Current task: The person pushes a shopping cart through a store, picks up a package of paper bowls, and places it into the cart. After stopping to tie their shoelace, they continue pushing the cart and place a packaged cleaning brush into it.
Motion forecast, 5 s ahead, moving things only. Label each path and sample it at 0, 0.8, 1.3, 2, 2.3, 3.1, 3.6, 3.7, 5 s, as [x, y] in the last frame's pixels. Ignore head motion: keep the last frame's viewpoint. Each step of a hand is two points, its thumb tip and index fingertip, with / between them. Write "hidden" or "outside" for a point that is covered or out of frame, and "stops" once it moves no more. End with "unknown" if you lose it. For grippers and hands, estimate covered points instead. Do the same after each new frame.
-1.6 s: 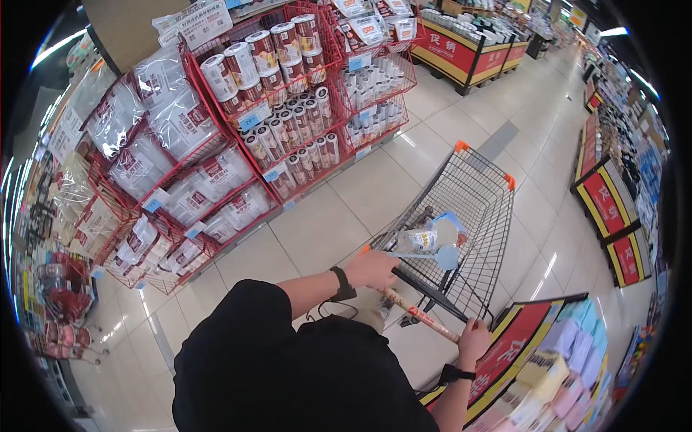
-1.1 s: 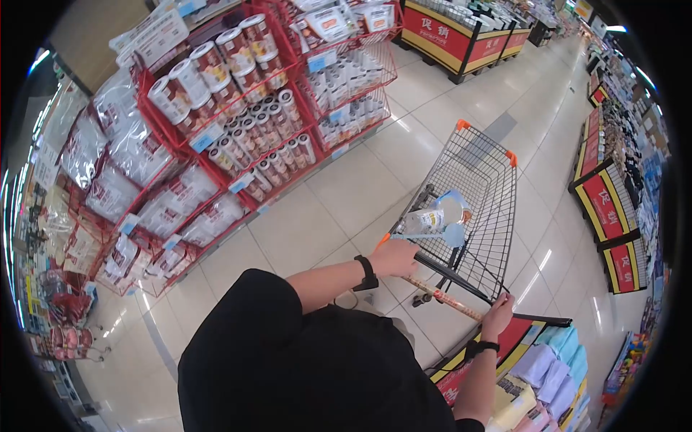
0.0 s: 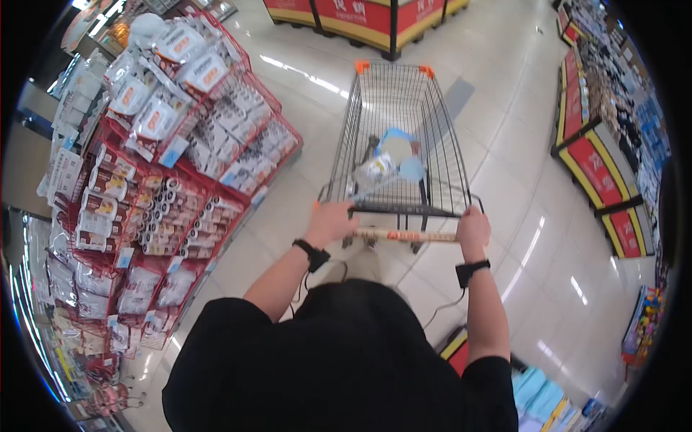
wire shopping cart with orange corners: [398, 151] [380, 61] [366, 32] [335, 9] [316, 5] outside outside outside outside
left hand: [355, 222]/[350, 211] [383, 113]/[374, 115] [368, 69]/[360, 71] [336, 35]/[330, 38] [324, 23]/[320, 27] [294, 11]/[290, 15] [274, 9]/[270, 12] [271, 7]/[267, 11] [241, 5]/[238, 9]
right hand: [468, 219]/[464, 219] [464, 94]/[464, 94] [433, 48]/[434, 48] [383, 11]/[388, 15] [372, 7]/[372, 6] outside outside outside outside

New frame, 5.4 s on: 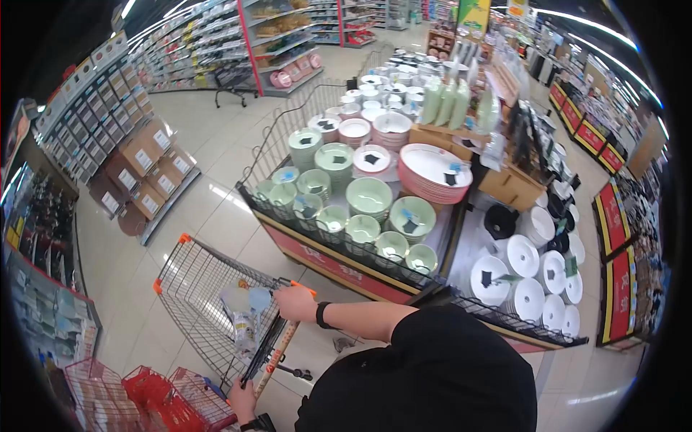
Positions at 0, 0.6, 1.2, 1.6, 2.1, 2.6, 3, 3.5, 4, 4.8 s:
wire shopping cart with orange corners: [222, 310] [185, 281] [154, 264] [140, 255] [136, 235] [147, 209] [157, 181] [178, 144] [198, 114] [201, 92]
left hand: [250, 382]/[240, 378] [212, 347]/[206, 346] [175, 319]/[172, 320] [147, 303]/[148, 307] [132, 287]/[132, 293] [126, 254]/[125, 259] [136, 219]/[136, 223] [157, 168]/[155, 174] [179, 139]/[175, 146] [189, 110]/[185, 112]
right hand: [285, 306]/[284, 302] [239, 273]/[239, 270] [201, 255]/[204, 254] [188, 254]/[191, 254] [175, 263]/[182, 265] [166, 248]/[176, 252] [165, 220]/[170, 220] [181, 173]/[194, 168] [203, 131]/[211, 131] [220, 98]/[226, 95]

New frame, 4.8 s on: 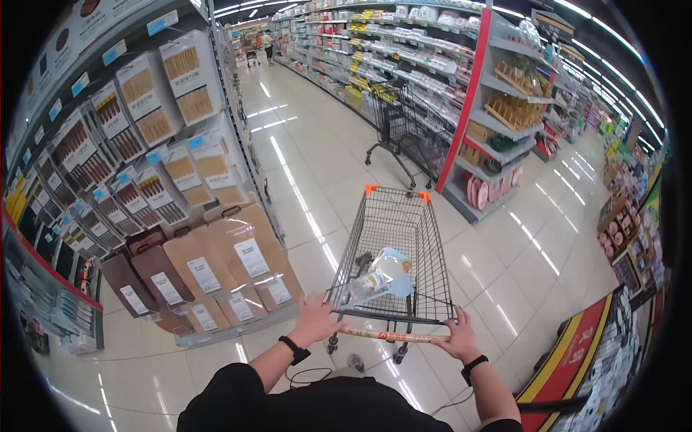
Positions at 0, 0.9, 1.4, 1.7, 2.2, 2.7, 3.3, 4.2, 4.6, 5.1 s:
wire shopping cart with orange corners: [393, 261] [374, 168] [359, 144] [350, 135] [338, 118] [329, 105] [317, 94] [305, 87] stops
left hand: [345, 321]/[330, 310] [336, 222]/[333, 223] [333, 191]/[330, 193] [333, 177]/[331, 178] [326, 151]/[322, 152] [315, 131]/[314, 132] [304, 115]/[303, 116] [292, 105]/[291, 105] stops
right hand: [435, 337]/[449, 325] [432, 204]/[434, 201] [416, 171]/[416, 170] [409, 157]/[409, 157] [390, 135]/[390, 135] [372, 116]/[372, 117] [355, 104]/[355, 105] [340, 96]/[340, 96] stops

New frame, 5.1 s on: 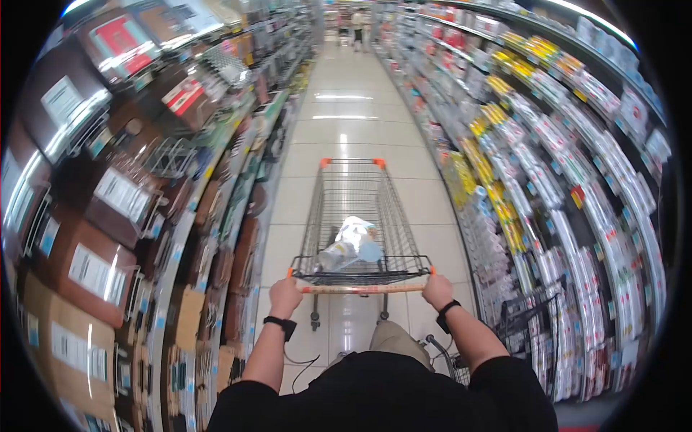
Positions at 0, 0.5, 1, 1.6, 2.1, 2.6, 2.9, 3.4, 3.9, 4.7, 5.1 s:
wire shopping cart with orange corners: [355, 225] [360, 213] [360, 201] [363, 172] [362, 146] [366, 128] [365, 117] [366, 101] [365, 89] [362, 76] [360, 71]
left hand: [297, 290]/[295, 289] [296, 275]/[294, 271] [298, 257]/[297, 254] [303, 227]/[301, 226] [310, 188]/[308, 189] [317, 158]/[315, 158] [322, 146]/[315, 144] [326, 122]/[323, 122] [333, 110]/[328, 109] [341, 96]/[336, 95] [338, 84]/[336, 84]
right hand: [428, 288]/[430, 287] [425, 274]/[426, 274] [423, 258]/[424, 259] [419, 230]/[419, 229] [413, 194]/[413, 193] [407, 164]/[407, 164] [403, 148]/[404, 148] [400, 127]/[400, 129] [397, 110]/[397, 111] [396, 95]/[396, 95] [390, 87]/[390, 87]

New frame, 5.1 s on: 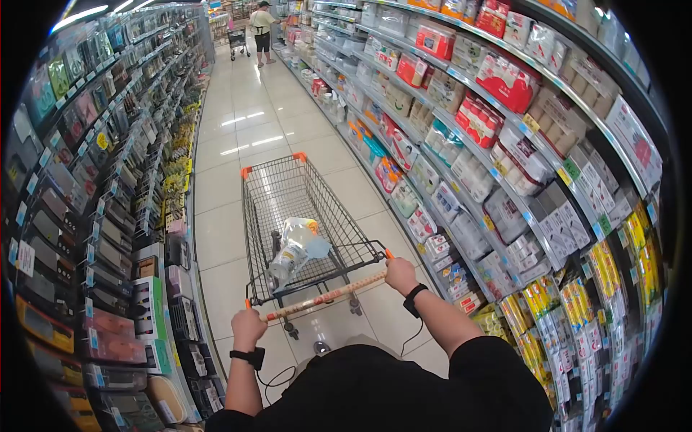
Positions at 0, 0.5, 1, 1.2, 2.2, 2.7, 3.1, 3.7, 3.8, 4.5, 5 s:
wire shopping cart with orange corners: [297, 232] [280, 184] [276, 149] [271, 140] [271, 102] [280, 104] [290, 97] [296, 93] [296, 91] [276, 106] [262, 106]
left hand: [262, 321]/[256, 321] [231, 256]/[230, 255] [228, 214]/[228, 212] [228, 198]/[228, 196] [234, 139]/[230, 141] [252, 132]/[248, 134] [274, 123]/[268, 126] [292, 118]/[289, 119] [288, 117]/[285, 119] [240, 136]/[239, 134] [223, 104]/[223, 106]
right hand: [390, 271]/[390, 269] [355, 233]/[356, 231] [338, 191]/[338, 190] [331, 173]/[332, 173] [311, 129]/[313, 115] [362, 218]/[366, 226] [354, 230]/[355, 238] [352, 237]/[352, 245] [355, 236]/[352, 242] [350, 176]/[351, 183] [307, 119]/[311, 115]

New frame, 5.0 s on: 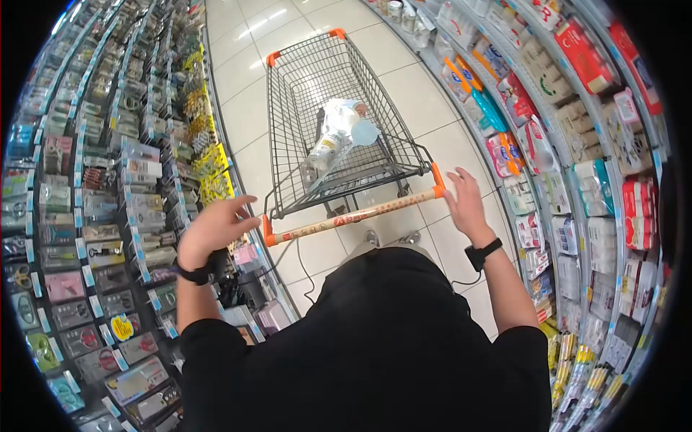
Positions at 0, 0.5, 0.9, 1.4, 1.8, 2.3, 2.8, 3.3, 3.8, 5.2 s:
wire shopping cart with orange corners: [333, 135] [318, 152] [335, 163] [338, 179] [335, 163] [344, 148] [340, 128] [329, 122] [322, 120] [271, 35]
white pack of paper bowls: [324, 154] [324, 154] [325, 164] [327, 170] [319, 143] [273, 108] [245, 188] [259, 188] [263, 171] [226, 60]
left hand: [256, 223]/[254, 203] [258, 82]/[261, 84] [319, 183]/[307, 174] [330, 185]/[310, 174] [328, 163]/[315, 159] [323, 146]/[278, 140] [269, 238]/[270, 202] [279, 217]/[267, 198] [288, 206]/[262, 190] [234, 84]/[219, 75]
right hand: [446, 189]/[453, 173] [416, 221]/[415, 221] [429, 237]/[427, 236] [438, 239]/[437, 242] [435, 226]/[431, 224] [428, 192]/[424, 191] [433, 173]/[429, 173] [428, 165]/[429, 166] [417, 170]/[421, 172] [325, 55]/[331, 60]

